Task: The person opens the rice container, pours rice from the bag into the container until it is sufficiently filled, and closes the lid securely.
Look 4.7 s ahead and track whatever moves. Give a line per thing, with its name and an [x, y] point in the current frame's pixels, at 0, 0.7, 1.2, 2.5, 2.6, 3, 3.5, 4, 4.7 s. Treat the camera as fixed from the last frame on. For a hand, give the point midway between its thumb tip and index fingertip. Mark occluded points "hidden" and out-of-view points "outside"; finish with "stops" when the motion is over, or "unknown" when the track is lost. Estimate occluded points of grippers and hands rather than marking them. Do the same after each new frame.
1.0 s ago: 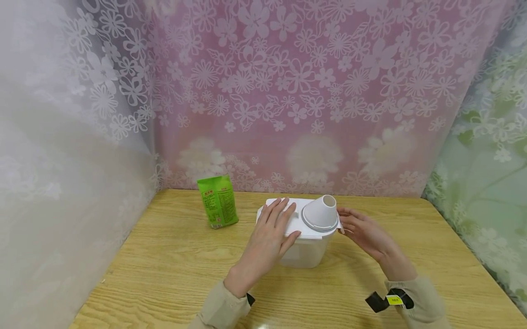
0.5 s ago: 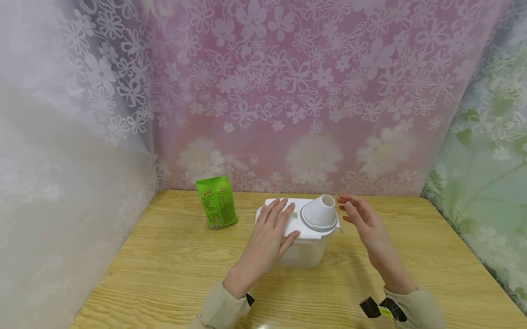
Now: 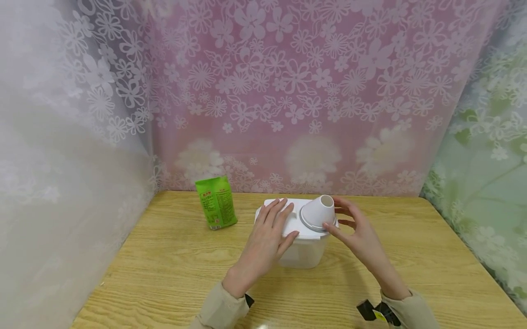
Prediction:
clear plastic rice container: [299, 249] [299, 249] [295, 248] [293, 252] [293, 252] [293, 254] [292, 255] [290, 259] [290, 263]
left hand: [301, 218] [284, 206] [280, 209] [282, 228] [282, 226] [276, 213] [279, 212] [281, 221] [280, 232]
right hand: [332, 211] [332, 211] [331, 212] [330, 203] [334, 203] [328, 224] [319, 234] [321, 226] [317, 222]

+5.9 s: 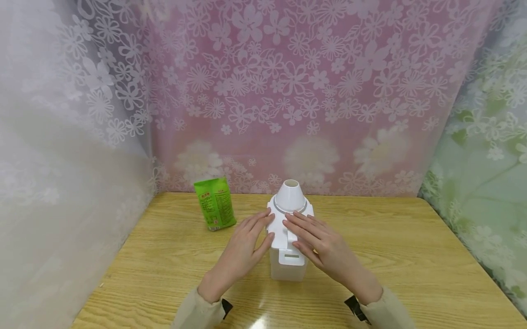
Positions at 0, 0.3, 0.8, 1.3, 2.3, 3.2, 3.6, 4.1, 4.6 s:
left hand: [280, 224] [277, 219] [275, 215] [276, 217] [279, 218] [278, 219] [277, 218] [272, 210] [279, 214]

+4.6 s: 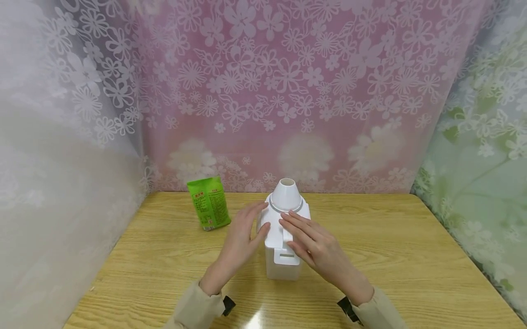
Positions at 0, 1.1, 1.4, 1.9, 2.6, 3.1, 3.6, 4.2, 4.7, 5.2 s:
left hand: [274, 213] [282, 224] unknown
right hand: [290, 231] [290, 232] [297, 230] [321, 212] [314, 218] [310, 220] stops

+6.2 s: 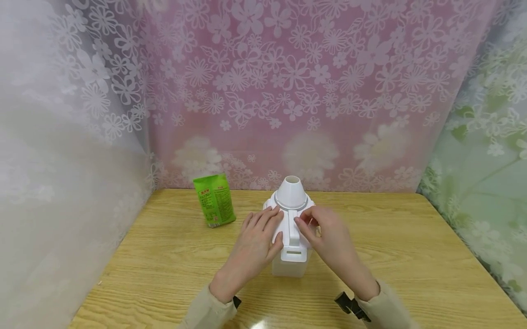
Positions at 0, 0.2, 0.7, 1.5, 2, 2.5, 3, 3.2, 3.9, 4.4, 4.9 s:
white container lid with cup: [291, 216] [291, 216] [291, 216] [292, 216] [292, 216] [294, 208] [300, 203] [303, 204] [331, 202] [349, 203] [355, 210]
left hand: [287, 222] [287, 222] [287, 223] [284, 220] [276, 213] [269, 209] [279, 216] stops
right hand: [304, 221] [301, 226] [300, 225] [302, 228] [303, 226] [311, 220] [319, 216] [322, 216] [349, 213] [368, 215] [373, 221]

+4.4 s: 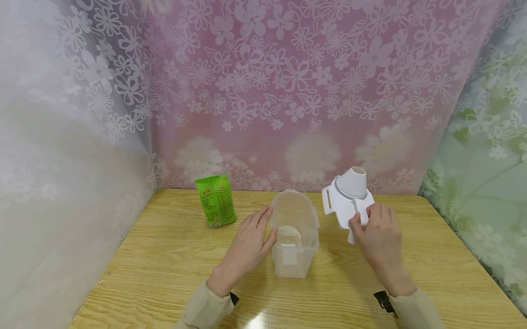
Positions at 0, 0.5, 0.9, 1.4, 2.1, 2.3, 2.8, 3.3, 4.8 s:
white container lid with cup: [350, 204] [356, 211] [357, 219] [356, 222] [356, 228] stops
right hand: [369, 217] [374, 223] [375, 228] [373, 232] [370, 237] [368, 229] [335, 218] [313, 225] [316, 225]

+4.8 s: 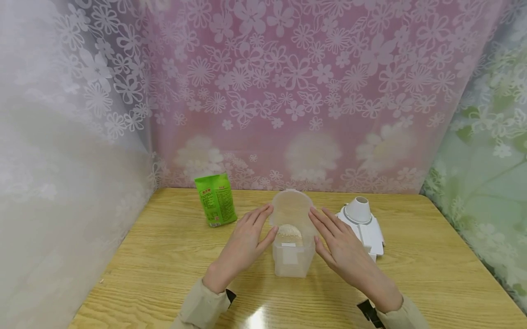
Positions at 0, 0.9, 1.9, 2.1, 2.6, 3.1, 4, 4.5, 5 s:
green rice bag: [216, 200] [216, 200] [217, 199] [217, 199] [219, 205] [221, 215] [221, 211] [214, 197] [211, 185]

